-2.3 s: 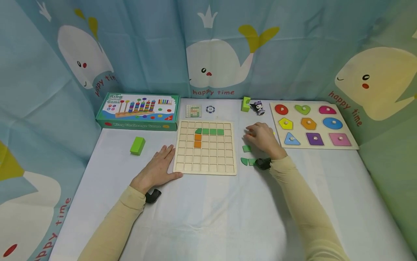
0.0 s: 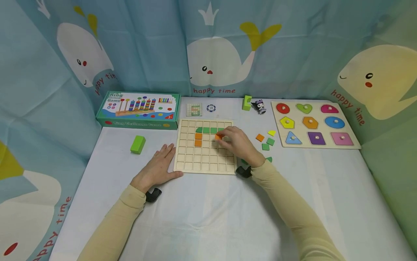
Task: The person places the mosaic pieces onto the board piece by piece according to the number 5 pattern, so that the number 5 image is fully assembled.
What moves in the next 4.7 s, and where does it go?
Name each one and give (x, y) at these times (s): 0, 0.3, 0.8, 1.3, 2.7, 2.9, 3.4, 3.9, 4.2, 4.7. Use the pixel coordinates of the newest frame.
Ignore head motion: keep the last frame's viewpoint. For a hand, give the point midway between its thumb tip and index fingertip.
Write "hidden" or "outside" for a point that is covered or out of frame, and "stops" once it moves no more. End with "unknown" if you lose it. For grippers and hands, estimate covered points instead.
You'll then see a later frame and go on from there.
orange square tile: (219, 136) (212, 139) (207, 142) stops
orange square tile: (260, 138) (260, 138) (260, 138) (260, 138) (260, 138) (260, 136) (260, 137) (258, 135) (254, 134) (250, 132)
right hand: (225, 138) (219, 141) (213, 144) (212, 145) (265, 136) (267, 138) (268, 138) (264, 137) (261, 135) (256, 134)

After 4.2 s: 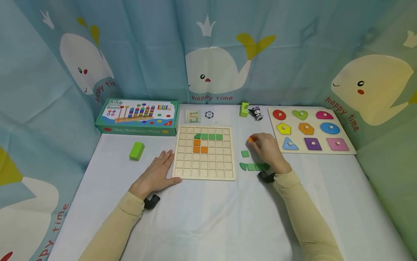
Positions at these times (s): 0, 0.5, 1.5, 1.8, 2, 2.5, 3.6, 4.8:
orange square tile: (251, 139) (247, 137) (228, 143) (220, 148) (216, 150) (213, 150) stops
right hand: (258, 140) (254, 139) (236, 144) (228, 149) (224, 150) (221, 151) (219, 152) (269, 136)

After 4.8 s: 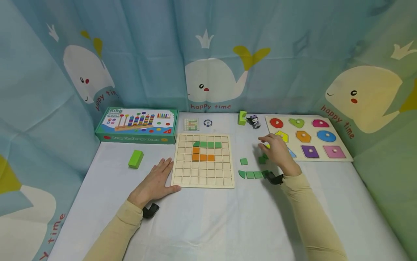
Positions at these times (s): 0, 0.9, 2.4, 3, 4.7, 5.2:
yellow quarter-circle tile: (267, 146) (267, 146) (263, 144) (243, 146) (218, 157) (218, 158)
right hand: (266, 143) (274, 148) (272, 145) (251, 147) (225, 159) (228, 158)

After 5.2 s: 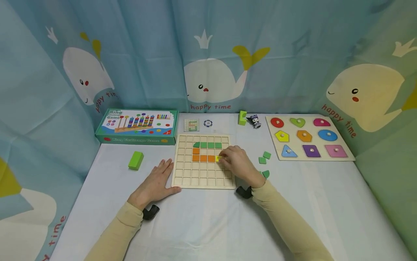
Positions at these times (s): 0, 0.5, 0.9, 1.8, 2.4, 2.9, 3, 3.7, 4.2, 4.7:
green square tile: (267, 155) (267, 155) (267, 155) (266, 154) (255, 150) (237, 157) (233, 159) (219, 165) stops
right hand: (228, 158) (257, 152) (276, 152) (277, 156) (265, 152) (245, 158) (242, 160) (229, 166) stops

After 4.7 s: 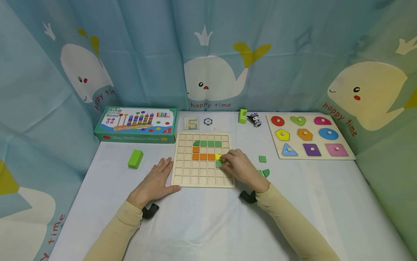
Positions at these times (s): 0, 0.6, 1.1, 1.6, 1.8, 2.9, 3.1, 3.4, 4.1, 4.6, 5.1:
green square tile: (263, 159) (263, 159) (263, 159) (263, 159) (263, 159) (252, 158) (244, 159) (232, 164) (220, 172) stops
right hand: (229, 163) (259, 154) (273, 157) (272, 160) (272, 160) (261, 159) (252, 161) (241, 166) (228, 173) stops

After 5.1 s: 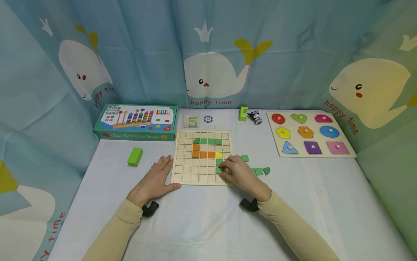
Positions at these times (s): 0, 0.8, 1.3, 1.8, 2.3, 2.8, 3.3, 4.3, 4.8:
green quarter-circle tile: (267, 170) (267, 170) (267, 170) (267, 171) (266, 171) (262, 168) (232, 173) (220, 177) (220, 178)
right hand: (228, 171) (266, 160) (275, 169) (275, 172) (274, 172) (269, 169) (240, 175) (227, 179) (226, 179)

